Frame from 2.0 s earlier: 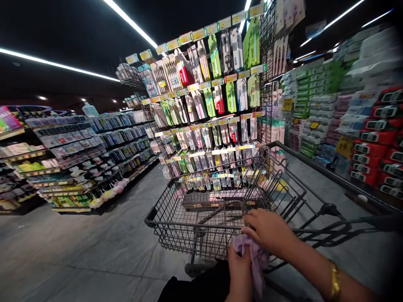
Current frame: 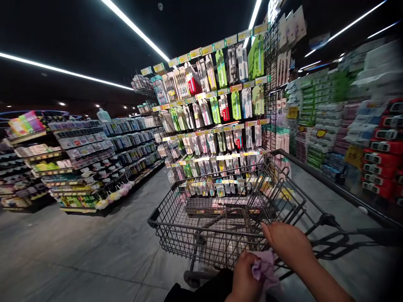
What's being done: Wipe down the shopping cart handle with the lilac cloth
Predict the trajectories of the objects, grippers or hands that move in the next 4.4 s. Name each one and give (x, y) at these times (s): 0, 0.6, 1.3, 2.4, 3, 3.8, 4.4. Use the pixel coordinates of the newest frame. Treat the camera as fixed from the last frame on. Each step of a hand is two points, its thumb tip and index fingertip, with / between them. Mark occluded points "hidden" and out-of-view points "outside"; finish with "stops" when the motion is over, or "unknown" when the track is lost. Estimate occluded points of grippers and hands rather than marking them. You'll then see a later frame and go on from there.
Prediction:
lilac cloth: (264, 268) (259, 273) (283, 273) (301, 255) (327, 242) (285, 228) (265, 231)
dark wire shopping cart: (236, 220) (236, 219) (235, 220) (234, 221) (230, 219) (215, 222) (204, 225)
left hand: (263, 271)/(263, 266) (257, 276)/(258, 269) (283, 275)/(280, 265) (276, 247)/(274, 236) (279, 241)/(260, 241) (262, 229)/(244, 235) (245, 232)/(230, 235)
right hand: (263, 225)/(273, 236) (263, 225)/(274, 236) (263, 224)/(273, 235) (303, 266)/(293, 246) (315, 262)/(305, 250) (280, 248)/(266, 244) (269, 225)/(263, 227)

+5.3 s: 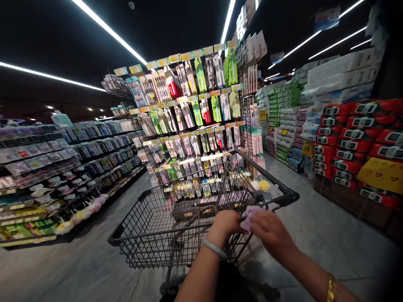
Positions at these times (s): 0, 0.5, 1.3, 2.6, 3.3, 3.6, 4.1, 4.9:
lilac cloth: (251, 218) (253, 225) (264, 215) (269, 205) (261, 195) (267, 203) (255, 197) (243, 187)
dark wire shopping cart: (193, 221) (192, 220) (191, 219) (184, 224) (178, 227) (174, 227) stops
left hand: (247, 233)/(239, 225) (242, 231)/(236, 226) (243, 231)/(235, 227) (244, 219)/(236, 201) (265, 197)/(252, 182) (260, 201)/(246, 186) (254, 201)/(246, 204) (250, 199)/(246, 210)
right hand: (254, 227)/(251, 228) (256, 230)/(252, 231) (267, 219)/(258, 221) (263, 193)/(262, 183) (250, 182)/(245, 175) (253, 192)/(251, 194) (249, 195)/(240, 185) (238, 179)/(234, 176)

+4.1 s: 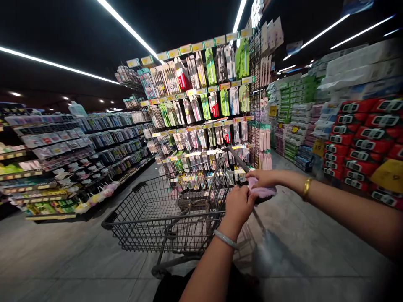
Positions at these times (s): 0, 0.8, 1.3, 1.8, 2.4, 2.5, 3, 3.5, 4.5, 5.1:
lilac cloth: (260, 190) (248, 180) (243, 180) (244, 182) (245, 184) (243, 178) (240, 170) (231, 165) hidden (228, 154)
dark wire shopping cart: (179, 211) (181, 212) (179, 211) (178, 209) (182, 207) (183, 207) (185, 202) (189, 202) (190, 200) (194, 199)
left hand: (259, 192)/(250, 195) (255, 190)/(251, 200) (250, 191)/(246, 201) (246, 192)/(244, 202) (250, 192)/(250, 201) (251, 191)/(251, 201) (250, 192)/(250, 202) (250, 194)/(249, 202) (252, 197)/(249, 202) (254, 198)/(249, 201)
right hand: (254, 187)/(245, 178) (244, 172)/(240, 169) (241, 175)/(237, 174) unknown

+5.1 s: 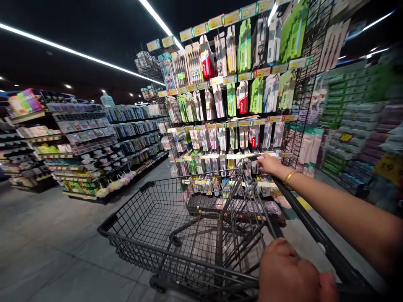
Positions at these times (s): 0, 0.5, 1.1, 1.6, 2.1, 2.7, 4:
lilac cloth: (258, 164) (316, 234) (320, 253) outside outside (325, 271) (318, 245)
dark wire shopping cart: (208, 233) (207, 244) (191, 262) (186, 265) (185, 261) (187, 267) (208, 249)
left hand: (331, 277)/(313, 274) (319, 271)/(315, 280) (304, 262)/(302, 270) (303, 260)/(300, 269) (304, 260)/(300, 271) (280, 257)/(281, 247) (231, 252)/(224, 257)
right hand: (262, 167)/(260, 166) (315, 241)/(310, 244) (325, 259)/(314, 259) (347, 258)/(326, 244) (366, 276)/(344, 254) (333, 299)/(313, 274) (317, 255)/(303, 238)

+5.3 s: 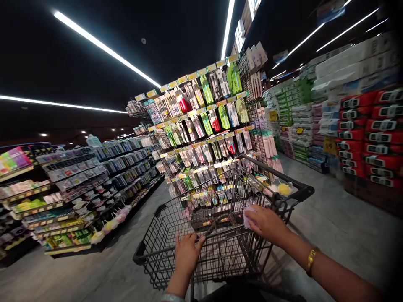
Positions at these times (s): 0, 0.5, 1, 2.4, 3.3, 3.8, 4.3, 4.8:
lilac cloth: (248, 218) (231, 227) (231, 226) (230, 231) (216, 235) (229, 226) (244, 220) (244, 221)
dark wire shopping cart: (217, 229) (220, 232) (226, 230) (234, 228) (237, 231) (233, 229) (231, 228) (235, 224)
left hand: (203, 235)/(201, 241) (215, 237)/(212, 246) (218, 238)/(213, 248) (207, 243)/(209, 247) (210, 244)/(211, 248) (211, 242)/(214, 238) (219, 236)/(221, 233) (226, 233)/(227, 239)
right hand: (252, 219)/(249, 216) (229, 231)/(229, 228) (227, 226)/(231, 226) (233, 240)/(226, 233) (222, 246)/(212, 239) (236, 237)/(226, 231) (249, 229)/(239, 224) (251, 228)/(240, 222)

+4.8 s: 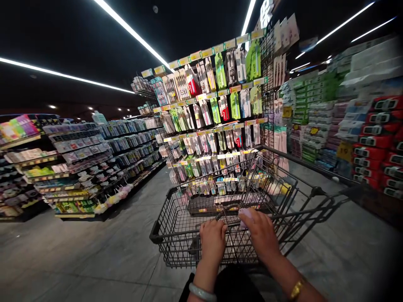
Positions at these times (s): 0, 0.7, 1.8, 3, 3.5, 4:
lilac cloth: (244, 216) (239, 213) (259, 216) (257, 216) (245, 218) (250, 216)
left hand: (223, 224)/(223, 230) (231, 224)/(233, 220) (235, 221)/(238, 225) stops
right hand: (251, 223)/(240, 215) (248, 224)/(238, 217) (264, 223)/(255, 213) (265, 223)/(254, 215) (254, 223)/(245, 216) (261, 228)/(248, 223)

